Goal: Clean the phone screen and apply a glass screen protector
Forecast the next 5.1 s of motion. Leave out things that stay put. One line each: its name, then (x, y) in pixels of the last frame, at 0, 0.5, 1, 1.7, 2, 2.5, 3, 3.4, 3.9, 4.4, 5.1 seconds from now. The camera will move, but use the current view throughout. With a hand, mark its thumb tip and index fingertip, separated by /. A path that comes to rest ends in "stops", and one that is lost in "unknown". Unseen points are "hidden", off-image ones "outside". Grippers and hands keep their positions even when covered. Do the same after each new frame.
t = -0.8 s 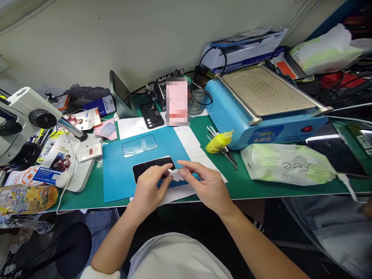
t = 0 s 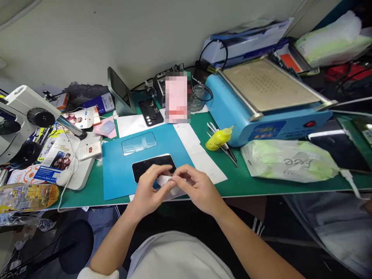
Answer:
white cleaning wipe: (169, 184) (160, 171) (162, 171) (167, 171) (152, 169) (147, 172) (149, 173) (153, 172) (165, 173) stops
left hand: (176, 184)/(174, 171) (154, 164)/(158, 157) (167, 179)/(170, 167) (191, 182)/(180, 159) (173, 179)/(162, 156) (172, 183)/(155, 159) (166, 183)/(160, 163) (158, 172)/(156, 175) (166, 172)/(161, 177) (167, 170)/(160, 174) (165, 170)/(158, 174)
right hand: (173, 178)/(174, 182) (164, 161)/(161, 161) (169, 183)/(163, 170) (187, 177)/(182, 160) (180, 181)/(178, 159) (178, 183)/(178, 159) (182, 180)/(178, 169) (181, 179)/(177, 166) (187, 176)/(184, 165) stops

